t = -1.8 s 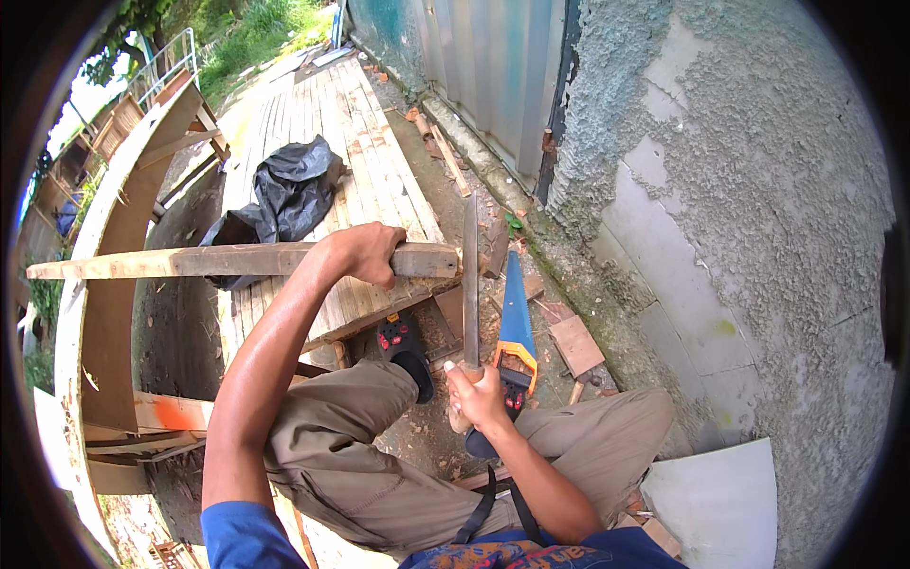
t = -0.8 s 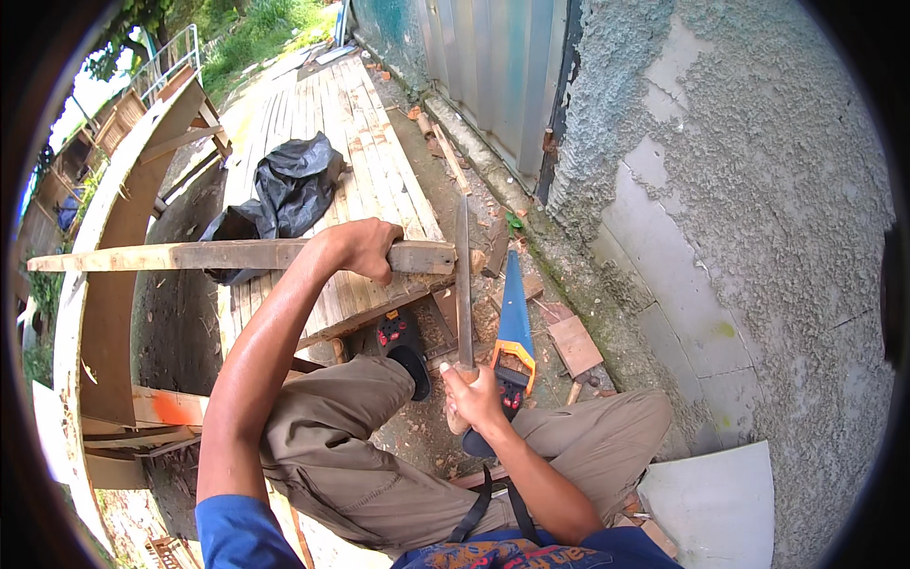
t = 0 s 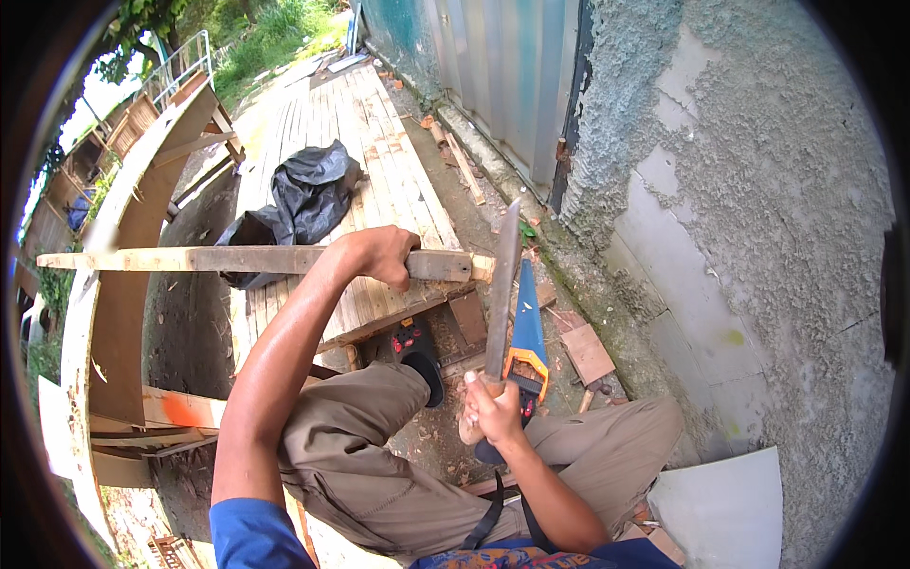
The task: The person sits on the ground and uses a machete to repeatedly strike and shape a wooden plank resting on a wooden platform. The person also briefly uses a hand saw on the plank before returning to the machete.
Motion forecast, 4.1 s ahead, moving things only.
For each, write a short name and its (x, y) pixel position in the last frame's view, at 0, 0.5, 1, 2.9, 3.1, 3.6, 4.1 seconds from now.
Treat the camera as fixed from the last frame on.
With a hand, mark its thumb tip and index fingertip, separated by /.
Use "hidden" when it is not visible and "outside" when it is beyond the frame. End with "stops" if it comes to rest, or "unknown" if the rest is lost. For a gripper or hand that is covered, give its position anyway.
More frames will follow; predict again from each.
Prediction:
machete with wooden handle: (499, 313) (573, 294) (555, 275) (560, 276) (472, 291) (486, 290) (457, 279)
long curved wooden plank: (270, 259) (281, 259) (284, 254) (283, 258) (288, 249) stops
right hand: (465, 375)/(473, 392) (492, 344)/(491, 360) (470, 324)/(469, 344) (489, 323)/(486, 341) (458, 338)/(458, 354) (460, 328)/(462, 350) (437, 343)/(444, 358)

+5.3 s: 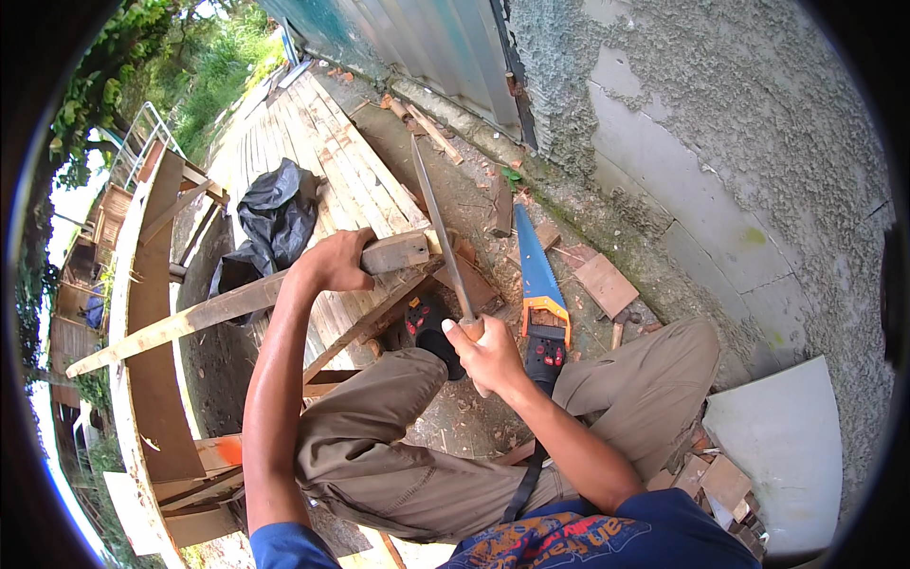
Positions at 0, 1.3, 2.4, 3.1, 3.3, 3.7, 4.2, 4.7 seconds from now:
machete with wooden handle: (451, 260) (457, 265) (441, 270) (560, 236) (435, 270) (432, 261) (433, 264) (437, 277)
right hand: (446, 323)/(464, 342) (444, 329)/(456, 345) (435, 330)/(456, 352) (462, 287)/(466, 313) (429, 326)/(447, 352) (426, 313)/(439, 333) (429, 325)/(440, 337) (436, 330)/(444, 340)

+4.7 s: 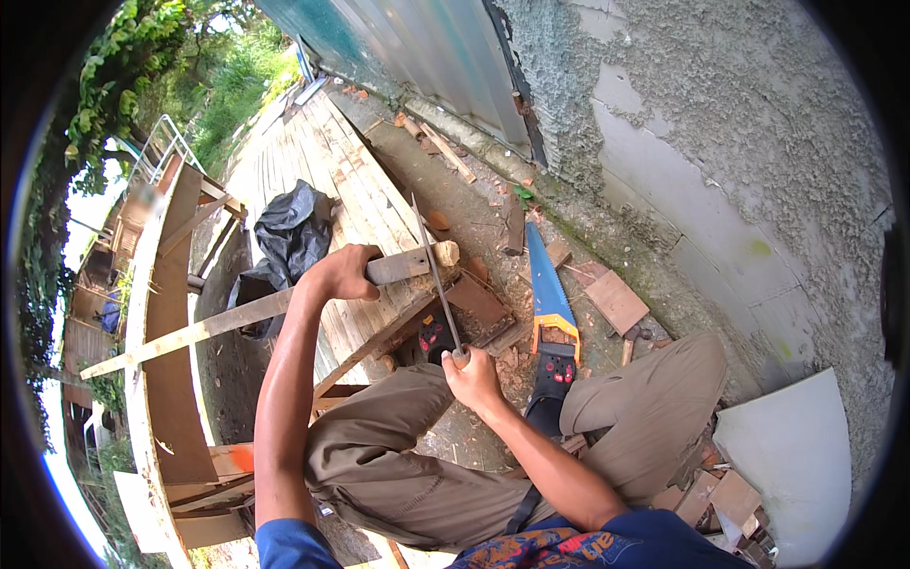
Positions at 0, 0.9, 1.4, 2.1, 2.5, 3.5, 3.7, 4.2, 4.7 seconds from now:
machete with wooden handle: (444, 299) (452, 300) (517, 292) (540, 277) (535, 284) (468, 277) (482, 225) (561, 191) (600, 200)
left hand: (370, 294)/(375, 268) (374, 298)/(378, 267) (395, 276)/(374, 251) (405, 270)/(370, 257) (410, 257)/(371, 274) (392, 257)/(363, 279) (391, 254)/(364, 276) (389, 252)/(365, 272) (381, 248)/(365, 271)
right hand: (443, 350)/(451, 359) (463, 355)/(479, 352) (486, 355)/(495, 374) (519, 345)/(528, 349) (526, 348)/(532, 348) (477, 340)/(499, 348) (468, 305)/(489, 318) (474, 310)/(487, 319) (484, 327)/(495, 324)

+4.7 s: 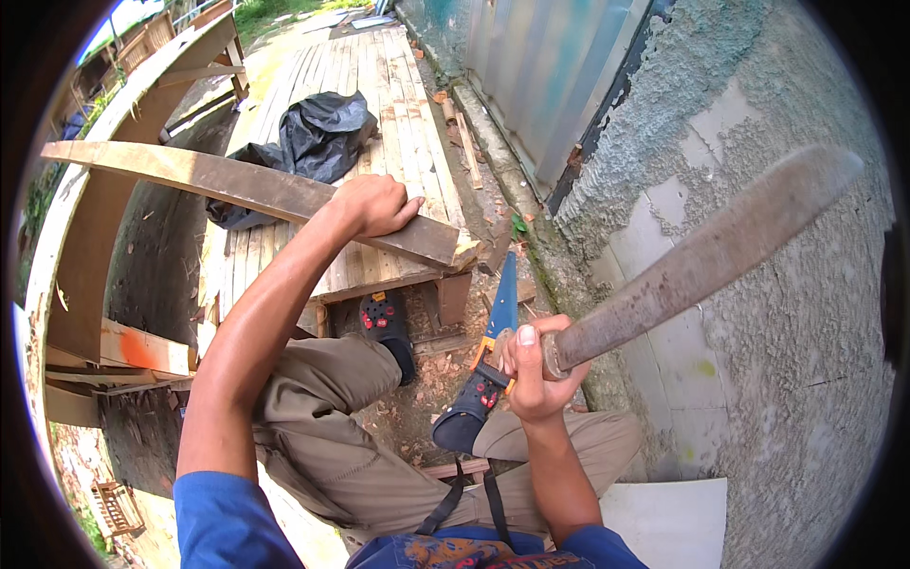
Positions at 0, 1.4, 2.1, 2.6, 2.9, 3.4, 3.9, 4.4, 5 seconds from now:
machete with wooden handle: (668, 284) (501, 249) (552, 238) (509, 261) (495, 266) (516, 270) (494, 274) (529, 258) (483, 271)
left hand: (420, 202)/(383, 213) (420, 203)/(386, 210) (429, 204)/(386, 209) (433, 248)/(390, 205) (420, 263)/(391, 213) (423, 257)/(398, 205) (422, 260)/(396, 211) (424, 243)/(397, 196) (420, 228)/(398, 205)
right hand: (518, 331)/(527, 332) (479, 315)/(484, 331) (498, 315)/(501, 333) (475, 325)/(480, 341) (466, 327)/(475, 344) (486, 323)/(492, 330) (476, 320)/(481, 327) (481, 322)/(486, 341) (456, 327)/(458, 339)

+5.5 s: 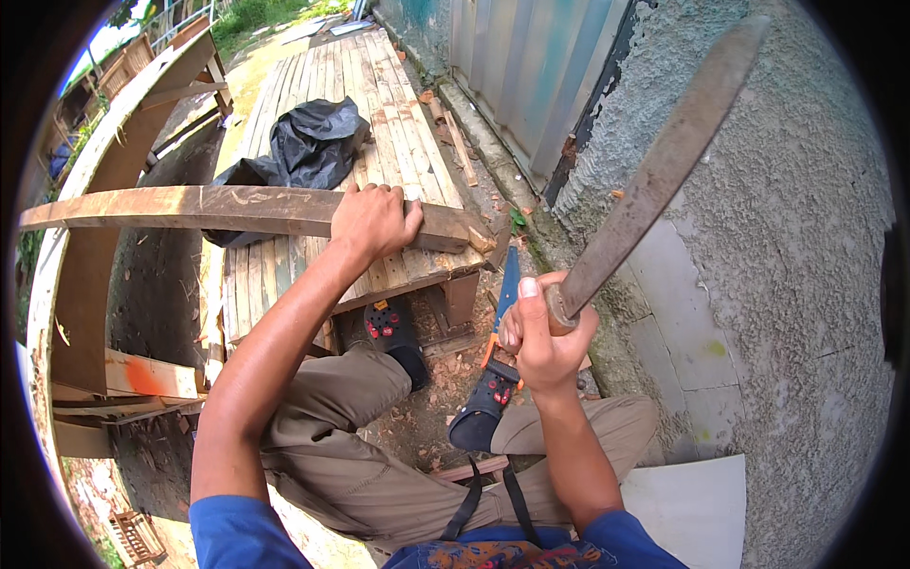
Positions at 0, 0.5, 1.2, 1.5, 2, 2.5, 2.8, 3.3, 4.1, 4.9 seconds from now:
machete with wooden handle: (633, 213) (592, 213) (541, 300) (552, 321) (559, 323) (483, 321) (442, 310) (410, 284) (492, 288) (463, 288)
long curved wooden plank: (259, 209) (272, 209) (239, 203) (218, 209) (182, 175) (179, 222) (191, 220) (206, 216) (231, 227) (229, 214)
left hand: (416, 204)/(387, 210) (421, 204)/(393, 210) (436, 208)/(402, 208) (441, 226)/(403, 228) (284, 142)/(271, 151) (300, 230)/(290, 223) (312, 227)/(298, 218) (330, 207)/(312, 217) (347, 224)/(341, 220) (386, 269)/(353, 215)
right hand: (525, 282)/(526, 301) (520, 291)/(524, 312) (505, 359)/(507, 372) (522, 362)/(526, 383) (522, 360)/(523, 381) (451, 384)/(459, 390) (415, 377)/(423, 395) (388, 346)/(399, 360) (451, 348)/(454, 366) (436, 350)/(442, 366)

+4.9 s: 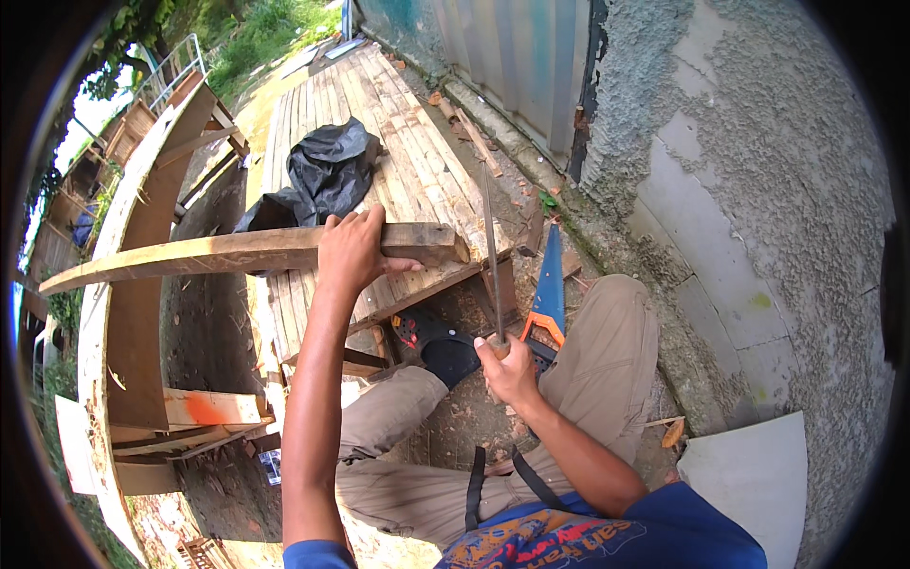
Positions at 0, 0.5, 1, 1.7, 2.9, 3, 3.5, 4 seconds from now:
machete with wooden handle: (495, 277) (494, 279) (485, 249) (508, 218) (557, 227) (502, 276) (503, 263) (514, 263)
left hand: (416, 272)/(375, 227) (423, 265)/(382, 230) (421, 268)/(389, 232) (414, 270)/(393, 241) (423, 266)/(399, 234) stops
right hand: (478, 341)/(487, 356) (477, 340)/(487, 355) (474, 310)/(488, 324) (498, 310)/(511, 326) (508, 312)/(522, 324) (510, 319)/(524, 325) (512, 327)/(528, 337) (517, 327)/(532, 338)

